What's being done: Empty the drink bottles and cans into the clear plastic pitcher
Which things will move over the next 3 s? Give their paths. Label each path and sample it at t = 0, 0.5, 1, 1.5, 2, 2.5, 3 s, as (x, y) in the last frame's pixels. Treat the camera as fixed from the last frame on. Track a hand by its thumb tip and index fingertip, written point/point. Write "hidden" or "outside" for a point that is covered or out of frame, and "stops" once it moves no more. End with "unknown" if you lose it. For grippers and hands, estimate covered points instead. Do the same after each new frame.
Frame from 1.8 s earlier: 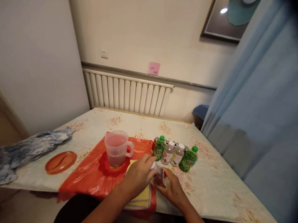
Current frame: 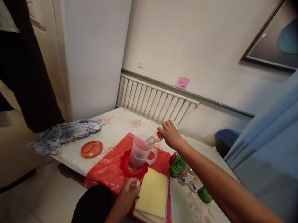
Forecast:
slim clear bottle with red label: (159, 135) (158, 135) (159, 141) (158, 166) (154, 179) (127, 172) (107, 155)
small white bottle cap: (138, 184) (137, 181) (137, 173) (140, 160) (140, 171) (118, 156) hidden
left hand: (142, 185)/(140, 184) (141, 184)/(139, 178) (141, 176)/(139, 170) (143, 165)/(141, 157) (142, 176)/(146, 166) (121, 158)/(122, 154) (113, 144)/(112, 142)
right hand: (163, 132)/(160, 130) (160, 133)/(158, 132) (166, 143)/(161, 137) (164, 175)/(159, 159) (160, 190)/(155, 172) (152, 195)/(155, 173) (165, 210)/(164, 194)

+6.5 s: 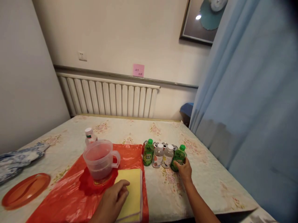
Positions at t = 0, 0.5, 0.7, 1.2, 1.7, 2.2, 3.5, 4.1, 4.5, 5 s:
green tea bottle: (178, 159) (165, 178) (148, 193) (105, 199) (84, 197) (80, 193) (109, 141) (103, 140) stops
green bottle cap: (183, 147) (164, 165) (141, 185) (78, 208) (46, 214) (45, 206) outside outside outside outside
left hand: (127, 190)/(130, 186) (142, 185)/(144, 169) (141, 187)/(147, 172) (109, 185)/(103, 192) (88, 193)/(100, 182) (84, 183)/(81, 190) (87, 222)/(91, 220) outside/(92, 211) outside/(94, 211) outside/(95, 209)
right hand: (176, 160)/(181, 157) (165, 181)/(165, 168) (153, 195)/(149, 183) (130, 191)/(121, 180) (118, 185)/(109, 178) (113, 182)/(105, 175) (120, 139)/(115, 137) (111, 139)/(109, 138) (107, 140)/(106, 139) (108, 141)/(107, 140)

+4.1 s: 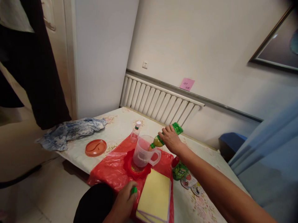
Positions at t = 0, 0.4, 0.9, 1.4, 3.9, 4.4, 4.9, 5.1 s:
green tea bottle: (167, 136) (166, 135) (165, 136) (168, 146) (129, 137) (129, 135) stops
green bottle cap: (134, 190) (136, 190) (136, 189) (137, 184) (133, 126) stops
left hand: (135, 194)/(139, 187) (136, 194)/(140, 188) (137, 195)/(140, 187) (139, 188)/(140, 181) (134, 128)/(133, 125) unknown
right hand: (163, 137)/(160, 135) (161, 136)/(159, 135) (161, 137)/(159, 136) (169, 150)/(166, 143) unknown

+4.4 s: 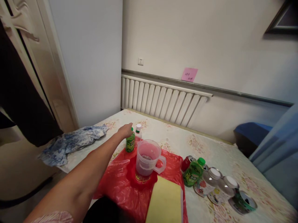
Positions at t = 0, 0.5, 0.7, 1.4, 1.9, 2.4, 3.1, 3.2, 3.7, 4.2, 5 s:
clear bottle with yellow fruit label: (223, 191) (223, 191) (223, 191) (225, 190) (226, 203) outside (179, 218) (179, 218) (169, 215) (174, 171) (173, 146)
wide white bottle cap: (231, 181) (231, 181) (231, 181) (230, 177) (233, 189) (201, 219) (168, 206) (169, 210) (154, 205) (142, 207) (142, 218)

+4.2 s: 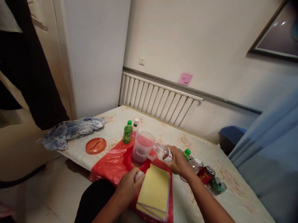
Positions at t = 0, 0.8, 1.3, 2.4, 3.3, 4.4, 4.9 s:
clear bottle with yellow fruit label: (165, 154) (166, 137) (165, 132) (163, 145) (161, 179) (120, 138) (120, 138)
wide white bottle cap: (139, 177) (138, 186) (138, 185) (140, 170) (153, 172) (119, 129) hidden
left hand: (143, 174)/(140, 180) (142, 186)/(139, 191) (142, 186)/(142, 189) (142, 173)/(143, 166) (153, 175)/(157, 167) (120, 131)/(120, 128) (124, 131)/(122, 128)
right hand: (167, 161)/(164, 149) (168, 138)/(163, 134) (161, 134)/(158, 131) (164, 152)/(163, 143) (163, 189)/(161, 172) (162, 208)/(162, 189) unknown

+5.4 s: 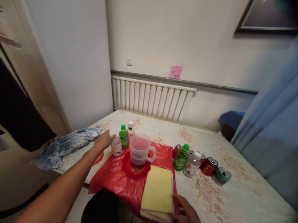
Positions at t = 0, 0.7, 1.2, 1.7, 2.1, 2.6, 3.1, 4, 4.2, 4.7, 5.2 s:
clear bottle with red fruit label: (192, 165) (192, 163) (190, 172) (171, 189) (162, 167) (163, 141) (158, 135) (159, 137) (157, 144) (158, 178) (154, 188)
wide white bottle cap: (197, 155) (197, 153) (191, 159) (165, 183) (138, 172) (132, 191) (131, 191) (132, 187) (134, 180) (147, 175) (145, 184)
left hand: (114, 134)/(109, 132) (146, 186)/(146, 183) (157, 188)/(158, 182) (165, 186)/(167, 179) (142, 170)/(141, 171) (137, 189)/(137, 192) (137, 189)/(136, 193) (137, 187)/(138, 183) (138, 181)/(139, 173) (150, 177)/(152, 168) (148, 186)/(151, 179)
right hand: (173, 212)/(171, 197) (190, 165)/(198, 161) (187, 171)/(193, 165) (172, 198)/(166, 178) (164, 175)/(160, 162) (164, 146)/(158, 138) (158, 137)/(154, 133) (159, 140)/(154, 134) (161, 149)/(158, 140) (163, 187)/(157, 170) (155, 200)/(152, 176)

